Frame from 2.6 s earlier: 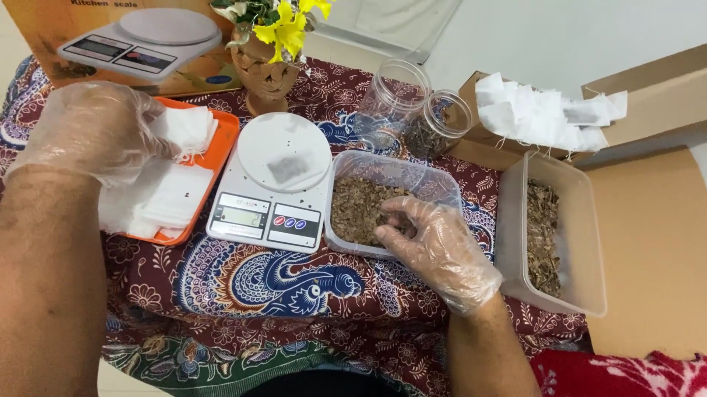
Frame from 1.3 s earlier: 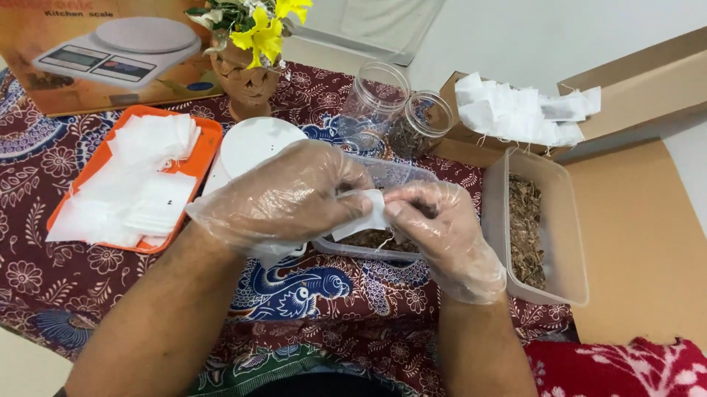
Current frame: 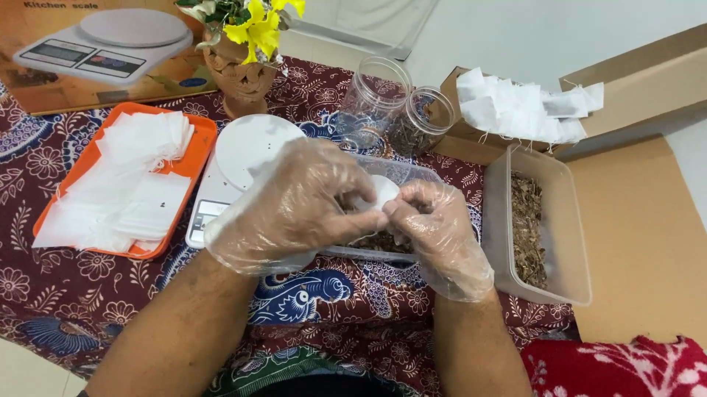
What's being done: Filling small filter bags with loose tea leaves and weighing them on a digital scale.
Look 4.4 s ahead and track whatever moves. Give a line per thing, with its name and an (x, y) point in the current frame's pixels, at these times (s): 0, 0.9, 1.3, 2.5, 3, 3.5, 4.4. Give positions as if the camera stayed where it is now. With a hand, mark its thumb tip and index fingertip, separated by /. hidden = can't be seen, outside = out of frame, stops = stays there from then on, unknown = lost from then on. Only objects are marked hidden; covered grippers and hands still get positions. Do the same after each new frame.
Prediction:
left hand: (391, 206)/(372, 217) (374, 199)/(374, 211) (382, 197)/(362, 217) (394, 188)/(394, 191) (384, 192)/(387, 197) (397, 191)/(393, 188) (384, 179)/(398, 161)
right hand: (384, 203)/(390, 217) (370, 200)/(378, 215) (382, 192)/(384, 190) (380, 198)/(393, 191) (371, 202)/(375, 186) stops

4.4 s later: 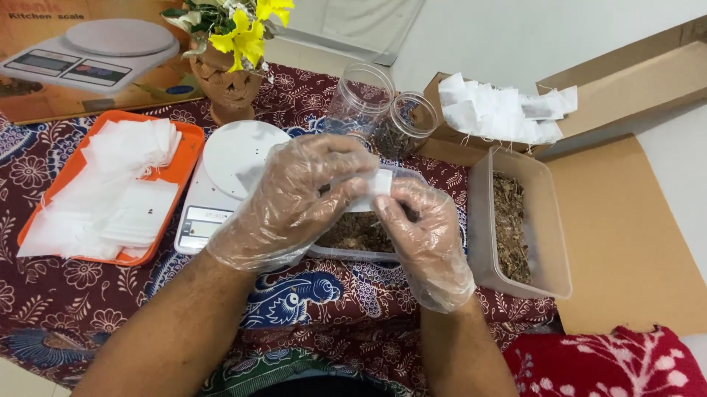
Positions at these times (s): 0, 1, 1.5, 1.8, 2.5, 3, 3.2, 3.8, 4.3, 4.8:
white drawstring filter bag: (373, 187) (368, 194) (371, 189) (369, 186) (357, 192) (358, 185) stops
left hand: (366, 179)/(379, 161) (370, 175)/(371, 182) (379, 179)/(379, 181) (371, 171)/(370, 178) (357, 171)/(354, 191) (353, 159)/(352, 161) (357, 162)/(353, 167) (357, 180)/(350, 175) (369, 167)/(345, 184) (350, 159)/(339, 187)
right hand: (367, 201)/(358, 191) (370, 193)/(364, 181) (355, 193)/(360, 186) (370, 191)/(363, 184) (372, 182)/(356, 186) (360, 217)/(380, 218) (361, 220)/(373, 217) (384, 178)/(389, 175) (368, 169)/(375, 161) (382, 162)/(380, 155)

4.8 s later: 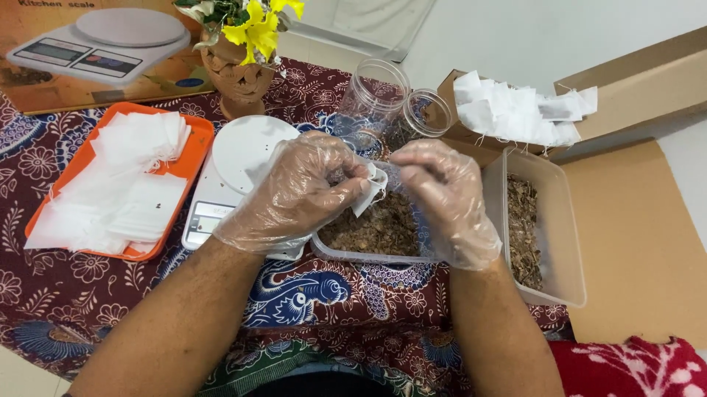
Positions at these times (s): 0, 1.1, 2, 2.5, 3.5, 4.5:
white drawstring filter bag: (370, 187) (369, 189) (369, 191) (369, 194) (369, 194) (363, 200)
left hand: (365, 159)/(352, 188) (377, 178)/(368, 181) (383, 168)/(360, 183) (390, 182)/(385, 185) (368, 173)/(363, 177) (375, 183)/(361, 183)
right hand: (397, 163)/(395, 156) (385, 191)/(385, 183) (389, 190)/(378, 181) (365, 184)/(361, 178) (358, 232)/(366, 220) (371, 186)/(373, 184)

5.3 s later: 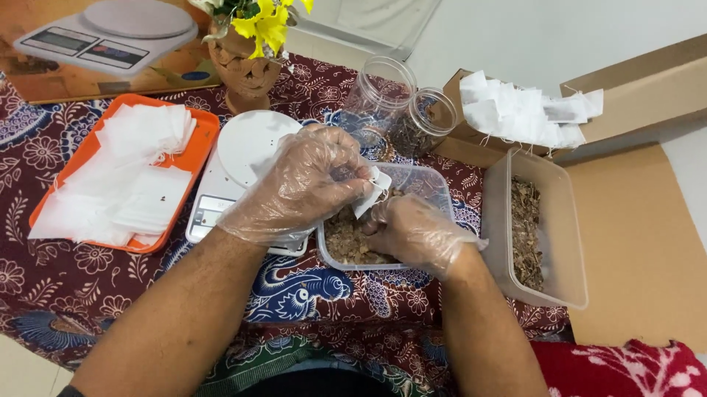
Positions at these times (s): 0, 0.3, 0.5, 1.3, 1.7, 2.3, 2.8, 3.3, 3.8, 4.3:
white drawstring filter bag: (372, 191) (373, 190) (370, 192) (371, 190) (372, 190) (301, 128) (273, 142) (252, 152) stops
left hand: (374, 164)/(365, 174) (375, 168)/(364, 176) (378, 165)/(366, 172) (370, 158)/(386, 148) (360, 151)/(371, 173) (303, 112)/(302, 133) (300, 155)/(273, 140) (129, 96)/(135, 100) (169, 156)/(149, 104) (160, 153)/(143, 106)
right hand: (370, 244)/(377, 240) (370, 225)/(381, 237) (394, 189)/(389, 183) (388, 192)/(383, 178) (381, 187)/(382, 157) (376, 223)/(370, 213) (370, 227)/(373, 209) (377, 226)/(378, 215) (375, 229)/(376, 215) (373, 232)/(373, 218)

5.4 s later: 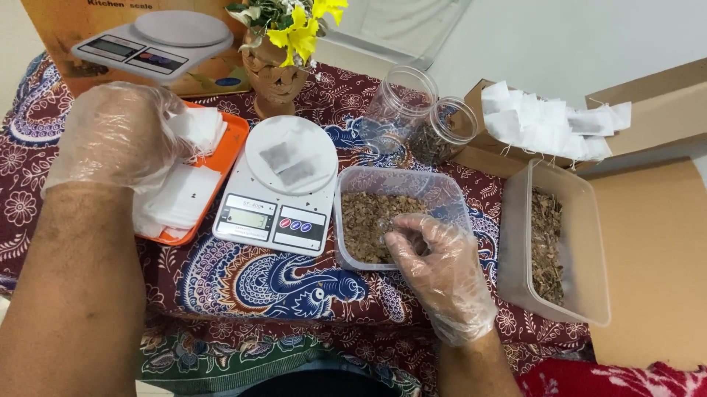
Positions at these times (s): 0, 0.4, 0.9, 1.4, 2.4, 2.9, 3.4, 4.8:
white drawstring filter bag: hidden (183, 126) (239, 137) (383, 210) (373, 219) (393, 200) (393, 199) (407, 203)
left hand: (191, 151)/(176, 105) (196, 153)/(173, 112) (245, 124)/(246, 103) (403, 209)/(392, 223) (394, 220)/(385, 222) (401, 190)/(386, 202) (390, 183)/(359, 218) (414, 199)/(428, 195)
right hand: (386, 240)/(390, 228) (389, 236)/(390, 225) (401, 229)/(403, 214) (405, 218)/(397, 219) (391, 222)/(393, 241) (402, 210)/(401, 220) (397, 206)/(390, 217) (401, 204)/(392, 191)

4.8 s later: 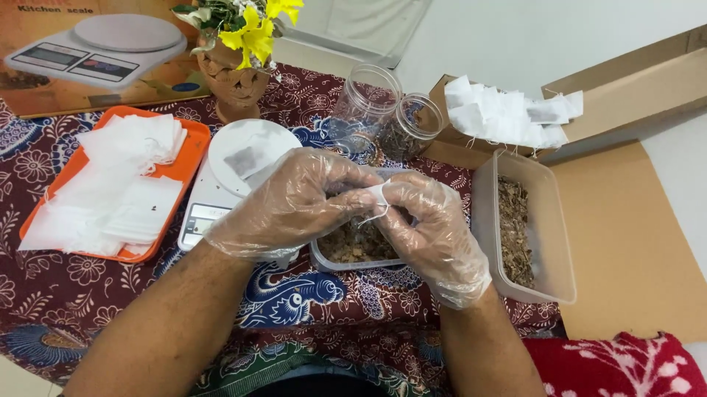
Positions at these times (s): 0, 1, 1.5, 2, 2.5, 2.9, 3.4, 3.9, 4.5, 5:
white drawstring filter bag: (374, 201) (359, 172) (358, 178) (363, 192) stops
left hand: (379, 196)/(394, 191) (359, 164)/(357, 169) (357, 162)/(358, 167) (360, 172)/(359, 183) (368, 182)/(366, 184) (362, 160)/(356, 178) (354, 161)/(356, 177) (356, 165)/(356, 179) stops
right hand: (369, 202)/(359, 190) (335, 221)/(335, 209) (361, 210)/(358, 205) (377, 183)/(373, 174) (380, 182)/(368, 177) (374, 183)/(371, 179) (354, 227)/(356, 209) (384, 184)/(386, 175) (363, 188)/(368, 179) (363, 192)/(367, 184)

